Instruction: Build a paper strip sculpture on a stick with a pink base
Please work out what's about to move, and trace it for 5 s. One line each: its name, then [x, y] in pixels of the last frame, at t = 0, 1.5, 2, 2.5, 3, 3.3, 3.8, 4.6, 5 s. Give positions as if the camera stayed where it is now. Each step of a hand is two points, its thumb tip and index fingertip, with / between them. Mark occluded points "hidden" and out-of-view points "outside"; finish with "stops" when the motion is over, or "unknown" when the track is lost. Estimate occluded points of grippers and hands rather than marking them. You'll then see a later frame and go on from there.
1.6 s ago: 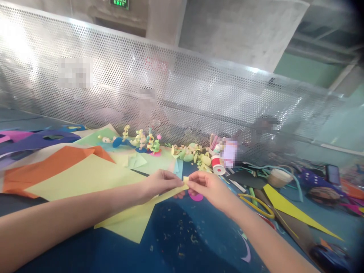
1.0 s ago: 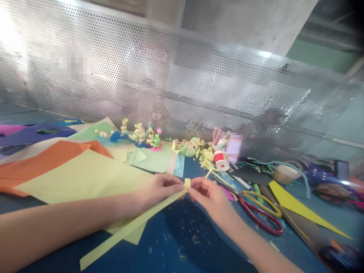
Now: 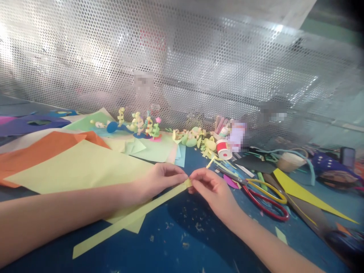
pale yellow paper strip: [142, 211] [178, 217] [206, 218] [212, 211] [198, 214] [215, 196] [210, 204] [214, 199] [178, 175]
left hand: [188, 176]/[189, 184] [186, 175]/[185, 177] [188, 176]/[189, 178] [187, 177]/[189, 180] [188, 186]/[187, 181] [187, 183]/[188, 182] [188, 181]/[187, 183] [188, 182]/[188, 182] [186, 180]/[187, 177]
right hand: [192, 181]/[192, 181] [190, 185]/[187, 184] [186, 182]/[192, 176] [188, 179]/[188, 181] [189, 179]/[188, 181] [188, 179]/[190, 184] [188, 180]/[190, 181] [192, 174]/[198, 176] [194, 176]/[196, 177]

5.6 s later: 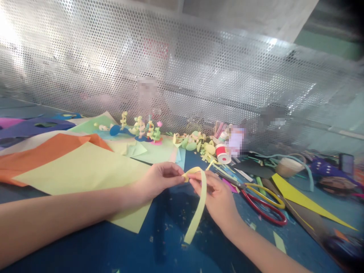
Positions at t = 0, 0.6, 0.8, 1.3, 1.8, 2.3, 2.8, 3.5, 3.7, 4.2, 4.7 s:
pale yellow paper strip: [203, 194] [211, 187] [210, 170] [188, 185] [187, 187] [185, 181] [185, 181] [184, 182] [184, 184] stops
right hand: [192, 182]/[187, 178] [189, 182]/[189, 181] [191, 182]/[189, 181] [192, 179]/[194, 173] [191, 178]/[192, 175] [191, 179]/[190, 176] [190, 181]/[191, 177] [190, 181]/[187, 180] [189, 181]/[186, 181] [190, 180]/[189, 182] [191, 179]/[188, 183]

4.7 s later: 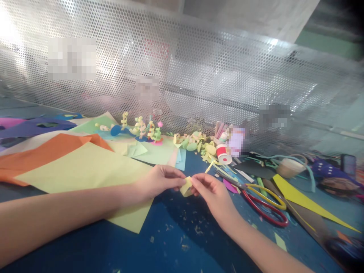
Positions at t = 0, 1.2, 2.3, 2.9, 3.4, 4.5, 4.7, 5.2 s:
pale yellow paper strip: [186, 186] [185, 188] [195, 191] [183, 205] [199, 200] [188, 219] [189, 219] [193, 222]
right hand: [192, 179]/[189, 183] [190, 188]/[187, 188] [190, 183]/[191, 179] stops

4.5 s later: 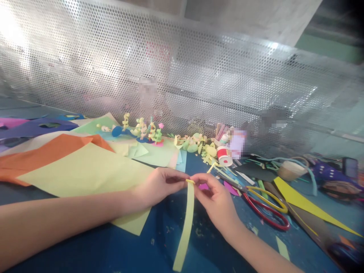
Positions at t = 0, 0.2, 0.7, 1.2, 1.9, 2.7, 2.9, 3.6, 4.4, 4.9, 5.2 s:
pale yellow paper strip: [188, 221] [190, 221] [194, 224] [182, 224] [157, 202] [170, 210] [168, 209] [167, 210] [163, 213] [161, 212] [157, 212]
left hand: [187, 184]/[191, 181] [187, 183]/[189, 180] [189, 182]/[189, 182] [187, 179]/[186, 181] [185, 174]/[184, 179] [189, 183]/[187, 183] [189, 180]/[187, 182] [187, 182]/[186, 183] stops

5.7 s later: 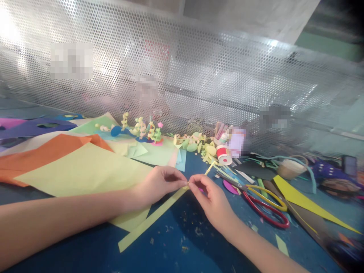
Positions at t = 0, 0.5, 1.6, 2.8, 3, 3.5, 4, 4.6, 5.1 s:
pale yellow paper strip: [154, 216] [173, 222] [165, 221] [182, 221] [206, 218] [203, 213] [212, 215] [215, 168] [197, 161]
right hand: [191, 183]/[189, 185] [192, 180]/[190, 182] [191, 182]/[191, 180] [188, 184]/[188, 182] [188, 184]/[191, 186] [188, 185]/[188, 183] [187, 184]/[189, 186] [190, 181]/[191, 188] [194, 182]/[196, 183]

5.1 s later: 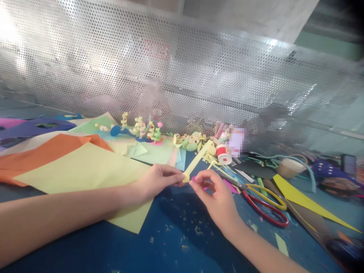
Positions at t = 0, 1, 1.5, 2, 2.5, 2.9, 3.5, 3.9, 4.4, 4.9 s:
pale yellow paper strip: [197, 160] [187, 183] [183, 189] [181, 189] [183, 176] [181, 169] [189, 162] [196, 164] [194, 173] [192, 168]
left hand: [186, 177]/[186, 183] [188, 181]/[186, 179] [186, 180]/[185, 182] [186, 177]/[185, 180] [184, 180]/[185, 182] [186, 185]/[184, 184] [186, 183]/[185, 179] [185, 180]/[185, 178] [185, 178]/[184, 177] [188, 187]/[187, 182]
right hand: [194, 181]/[196, 182] [192, 181]/[190, 184] [191, 181]/[192, 181] [188, 187]/[186, 184] [191, 184]/[191, 183] [191, 184]/[192, 184] stops

